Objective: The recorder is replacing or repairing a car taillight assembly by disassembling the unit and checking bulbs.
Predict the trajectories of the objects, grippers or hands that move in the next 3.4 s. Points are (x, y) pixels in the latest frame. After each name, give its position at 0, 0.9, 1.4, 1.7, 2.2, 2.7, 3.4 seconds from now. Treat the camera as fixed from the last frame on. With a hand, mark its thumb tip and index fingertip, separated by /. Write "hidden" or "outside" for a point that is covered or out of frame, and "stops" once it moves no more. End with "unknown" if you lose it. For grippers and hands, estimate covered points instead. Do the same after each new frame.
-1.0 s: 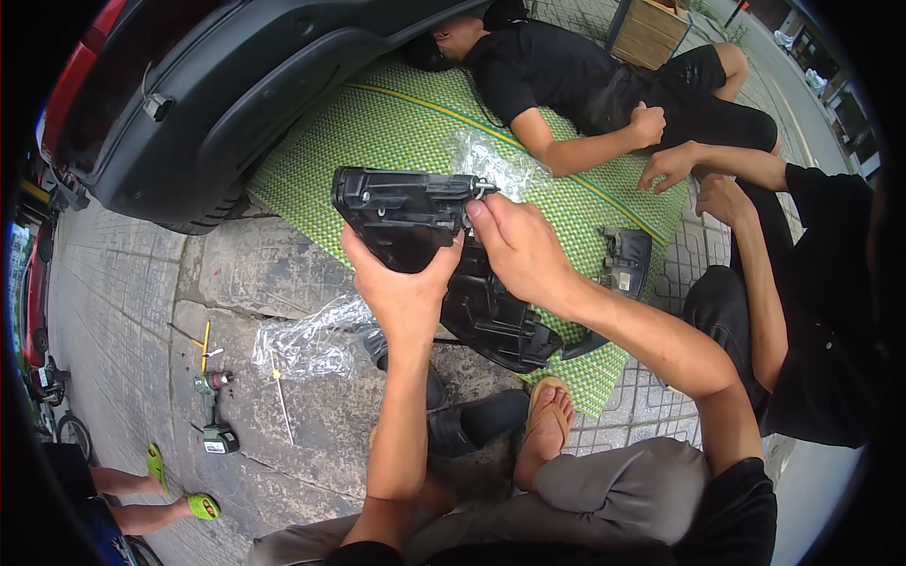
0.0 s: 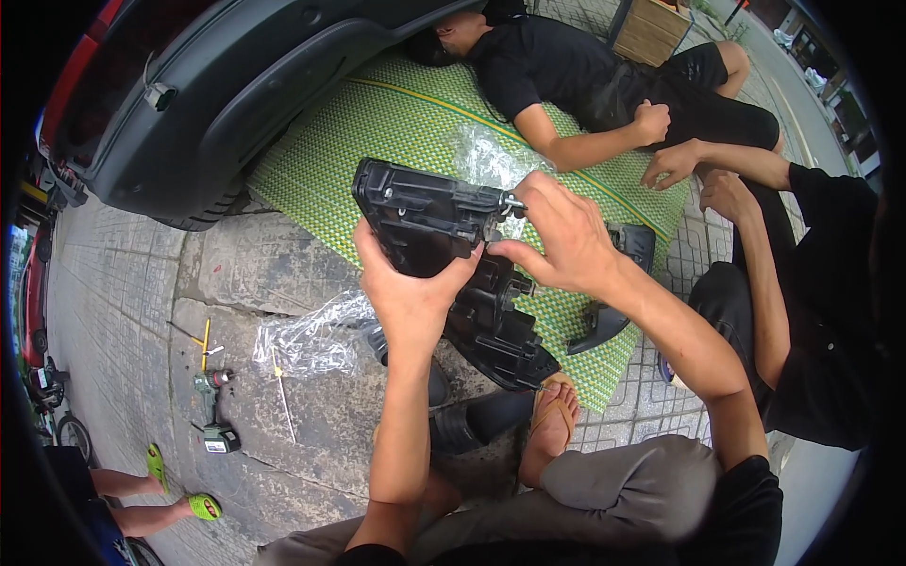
black taillight assembly: (460, 272) (478, 306) (459, 292) (456, 297) (388, 252) (348, 204) (222, 213)
gray wiring connector with cable: (157, 95) (157, 95) (157, 95) (157, 95) (157, 95) (157, 95) (206, 99)
left hand: (473, 244)/(401, 207) (471, 251)/(425, 224) (462, 250)/(412, 220) (457, 242)/(400, 200) (293, 120)/(365, 90) (212, 128)/(258, 113) (197, 88)/(182, 98)
right hand: (493, 240)/(521, 216) (486, 261)/(521, 230) (483, 260)/(508, 226) (483, 250)/(511, 217) (467, 234)/(373, 264) (402, 151)/(341, 195) (231, 195)/(243, 192)

